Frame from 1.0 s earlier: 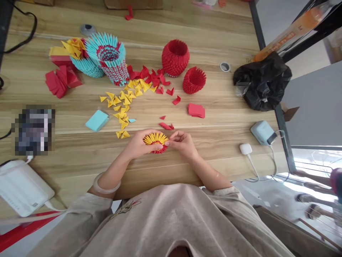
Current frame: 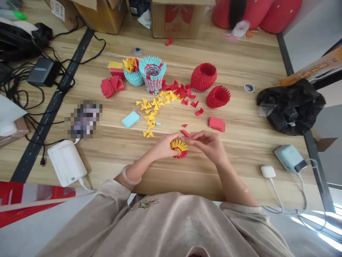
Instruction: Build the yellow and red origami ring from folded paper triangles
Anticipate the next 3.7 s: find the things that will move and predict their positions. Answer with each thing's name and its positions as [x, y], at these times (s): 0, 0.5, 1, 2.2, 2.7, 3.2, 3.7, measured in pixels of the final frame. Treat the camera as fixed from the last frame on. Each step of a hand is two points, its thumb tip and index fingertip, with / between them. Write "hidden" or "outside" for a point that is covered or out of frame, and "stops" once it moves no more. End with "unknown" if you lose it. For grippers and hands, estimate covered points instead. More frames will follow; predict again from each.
yellow folded paper triangle: [145, 133] [145, 133] hidden [185, 143] [183, 146] [184, 148] hidden

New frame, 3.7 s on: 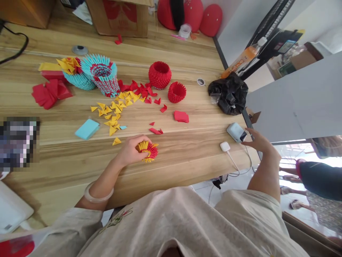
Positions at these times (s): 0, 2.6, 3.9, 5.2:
right hand: [242, 142]/[244, 131] [158, 130]/[155, 126] [153, 146]/[148, 146] [151, 140]/[151, 139]

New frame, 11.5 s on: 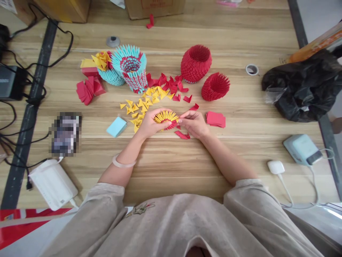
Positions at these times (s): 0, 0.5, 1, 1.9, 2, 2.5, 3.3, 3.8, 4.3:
yellow and red origami ring: [167, 119] [168, 120] [168, 123] [167, 124] [167, 124] [169, 123] [166, 124] [166, 127] [168, 127]
yellow folded paper triangle: hidden hidden hidden hidden hidden [169, 96] [177, 110] [174, 119] [181, 118]
left hand: [172, 123]/[171, 112] [173, 124]/[172, 112] [171, 125]/[174, 110] [169, 126]/[172, 116] [169, 125]/[172, 116] [169, 125]/[167, 114] [172, 122]/[172, 115] [174, 123]/[175, 118] [174, 130]/[174, 119]
right hand: [180, 121]/[182, 118] [178, 121]/[180, 119] [178, 121]/[180, 117] [174, 123]/[179, 121] [174, 123]/[179, 121] [174, 100]/[171, 101] [180, 110]/[179, 111] [176, 122]/[176, 118] [181, 122]/[182, 117]

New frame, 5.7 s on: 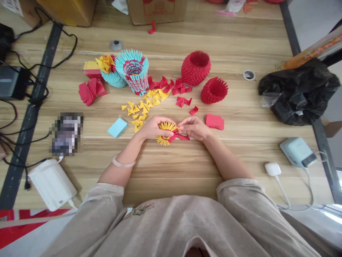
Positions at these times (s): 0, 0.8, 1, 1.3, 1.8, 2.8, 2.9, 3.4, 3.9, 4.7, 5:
yellow and red origami ring: [167, 133] [167, 133] [167, 133] [167, 131] [169, 129] [170, 131] [169, 131] [169, 126] [171, 127] [171, 134] [171, 133]
left hand: [174, 135]/[176, 126] [174, 135]/[176, 125] [174, 135]/[176, 124] [174, 134]/[177, 123] [175, 132]/[177, 120] [170, 133]/[177, 123] [170, 133]/[177, 124] [169, 127]/[170, 118] [174, 130]/[177, 117] [172, 135]/[178, 124] [171, 133]/[177, 123]
right hand: [180, 129]/[178, 125] [179, 130]/[178, 127] [179, 131]/[178, 127] [178, 130]/[179, 126] [177, 129]/[180, 124] [176, 129]/[179, 124] [175, 130]/[178, 125] [178, 121]/[177, 121] [178, 122]/[177, 122] [174, 101]/[168, 100] [171, 94]/[168, 97]

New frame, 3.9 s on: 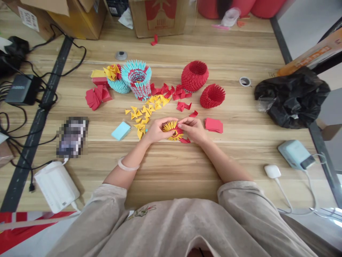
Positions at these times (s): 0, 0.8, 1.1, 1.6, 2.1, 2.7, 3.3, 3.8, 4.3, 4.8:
yellow and red origami ring: [172, 130] [173, 137] [173, 136] [173, 135] [173, 134] [173, 132] [174, 133] [172, 138] [171, 140] [173, 133]
yellow folded paper triangle: hidden hidden hidden [179, 123] [180, 121] [182, 125] [182, 128] [181, 131] [179, 133] [179, 127]
left hand: [175, 133]/[178, 121] [173, 137]/[179, 128] [172, 136]/[178, 126] [173, 136]/[179, 126] [173, 135]/[179, 126] [176, 135]/[180, 124] [177, 137]/[178, 126] [176, 139]/[180, 129] [176, 141]/[181, 130] [177, 136]/[179, 122]
right hand: [179, 126]/[178, 125] [175, 105]/[170, 105] [173, 99]/[169, 102] [183, 124]/[181, 125] [181, 124]/[180, 124] [185, 127]/[184, 123] [185, 129]/[184, 126] [183, 132]/[182, 129] [182, 136]/[181, 133] [179, 130]/[181, 125]

